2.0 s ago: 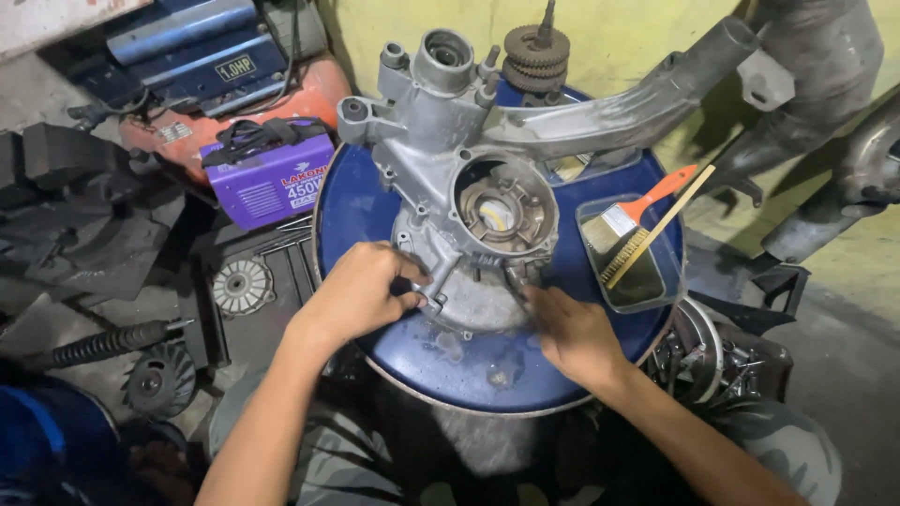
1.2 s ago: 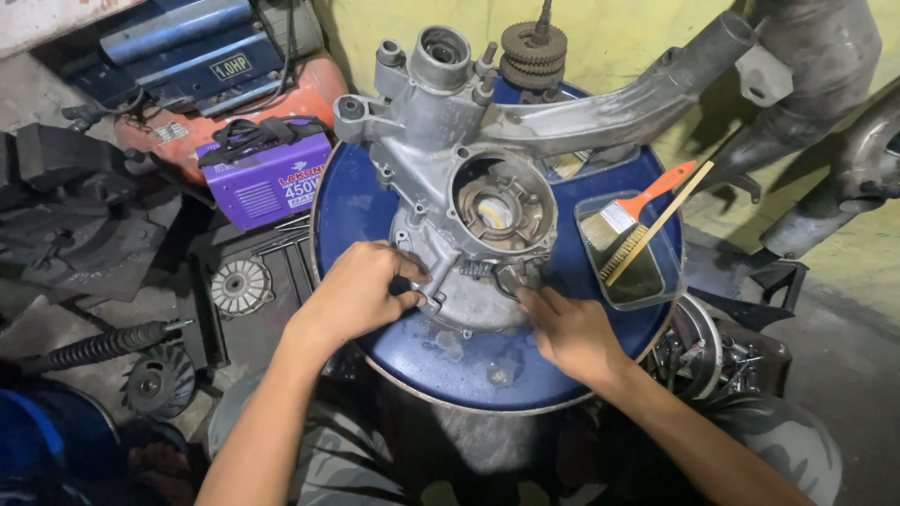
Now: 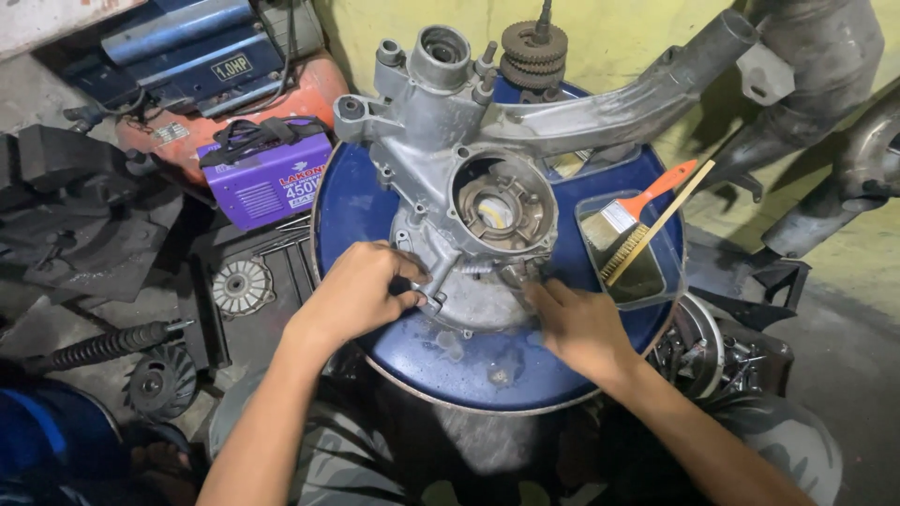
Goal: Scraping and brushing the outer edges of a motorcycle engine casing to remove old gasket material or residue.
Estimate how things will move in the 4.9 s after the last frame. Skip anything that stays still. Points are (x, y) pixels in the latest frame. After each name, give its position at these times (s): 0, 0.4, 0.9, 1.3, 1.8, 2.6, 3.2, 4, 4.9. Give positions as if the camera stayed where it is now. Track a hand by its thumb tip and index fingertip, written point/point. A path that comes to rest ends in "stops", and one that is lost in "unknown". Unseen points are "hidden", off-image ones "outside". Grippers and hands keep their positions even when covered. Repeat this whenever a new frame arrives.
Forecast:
right hand: (553, 303)/(525, 298) (546, 308)/(523, 300) (541, 306)/(530, 307) (537, 310)/(522, 314) (543, 312)/(524, 308) (533, 304)/(515, 287) (531, 297)/(513, 306) (542, 278)/(546, 286) (549, 291)/(535, 284)

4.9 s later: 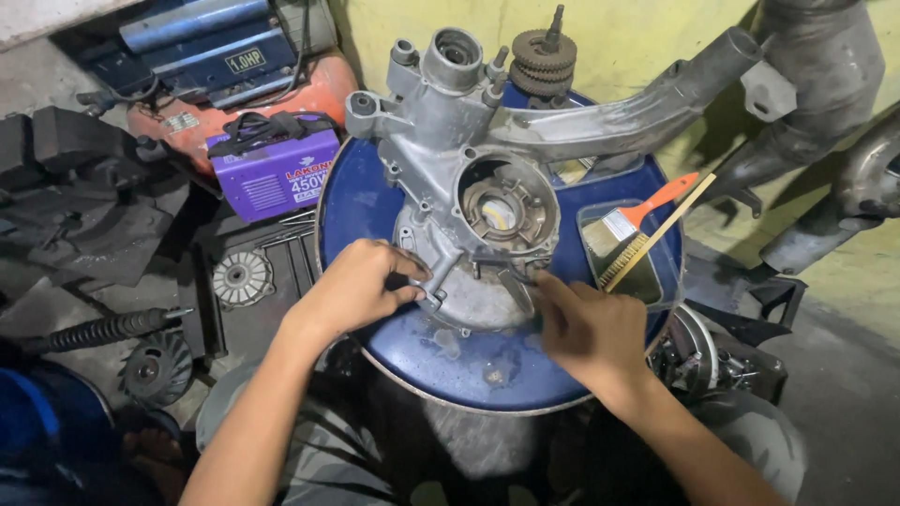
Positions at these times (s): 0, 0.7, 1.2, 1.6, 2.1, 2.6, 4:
small black wire brush: (516, 271) (593, 198) (678, 270) (706, 256) (526, 259) (505, 270) (522, 277)
left hand: (419, 293)/(422, 286) (415, 319)/(428, 286) (412, 349)/(429, 277) (421, 317)/(428, 285) (427, 297)/(427, 293) (423, 299)/(428, 289) (420, 302)/(428, 290)
right hand: (549, 293)/(535, 287) (618, 210)/(629, 221) (714, 262)/(726, 271) (748, 265)/(766, 283) (573, 274)/(538, 268) (544, 306)/(519, 290) (563, 303)/(540, 298)

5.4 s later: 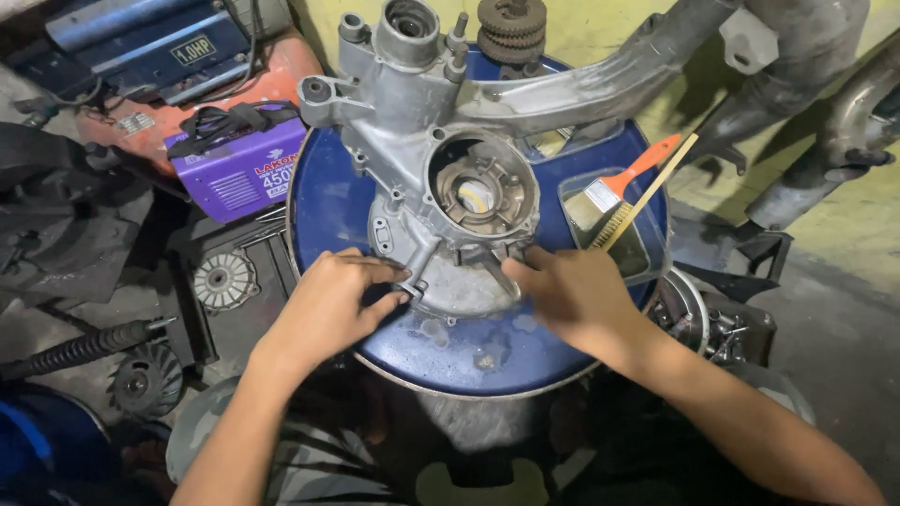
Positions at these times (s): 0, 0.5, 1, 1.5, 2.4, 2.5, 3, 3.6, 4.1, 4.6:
small black wire brush: (498, 257) (497, 257) (488, 259) (497, 259) (482, 255) (490, 254) (518, 250) (483, 267) (494, 265) (482, 284)
right hand: (551, 284)/(510, 273) (545, 285)/(514, 282) (537, 287)/(484, 263) (553, 304)/(504, 275) (535, 276)/(482, 266) (541, 279)/(505, 269) (558, 262)/(553, 262) (508, 278)/(504, 285) (517, 278)/(511, 284) (512, 294)/(509, 302)

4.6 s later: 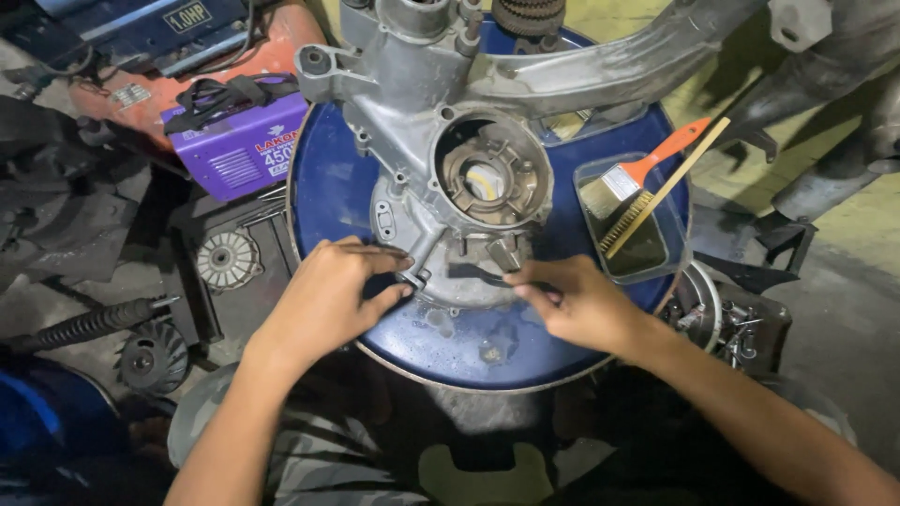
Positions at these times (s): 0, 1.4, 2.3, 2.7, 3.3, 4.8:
small black wire brush: (491, 277) (502, 257) (684, 241) (680, 261) (503, 256) (488, 254)
right hand: (522, 288)/(519, 297) (531, 286)/(523, 282) (737, 256)/(729, 260) (728, 269)/(691, 271) (526, 282)/(512, 270) (504, 270)/(509, 286)

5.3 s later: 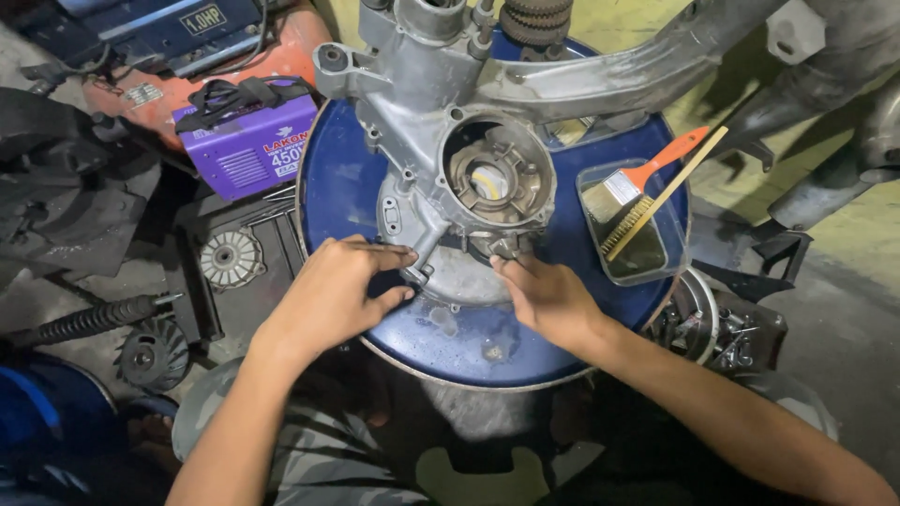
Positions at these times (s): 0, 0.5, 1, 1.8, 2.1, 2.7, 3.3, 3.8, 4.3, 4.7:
small black wire brush: (485, 254) (488, 257) (497, 259) (489, 252) (518, 253) (504, 253) (489, 252) (491, 253) (497, 255) (485, 252)
right hand: (504, 278)/(507, 277) (522, 288)/(503, 277) (536, 293)/(512, 277) (526, 282)/(516, 272) (555, 279)/(542, 282) (537, 276)/(529, 280) (525, 271)/(513, 273) (528, 277)/(511, 274) (534, 278)/(513, 274) (522, 270)/(500, 261)

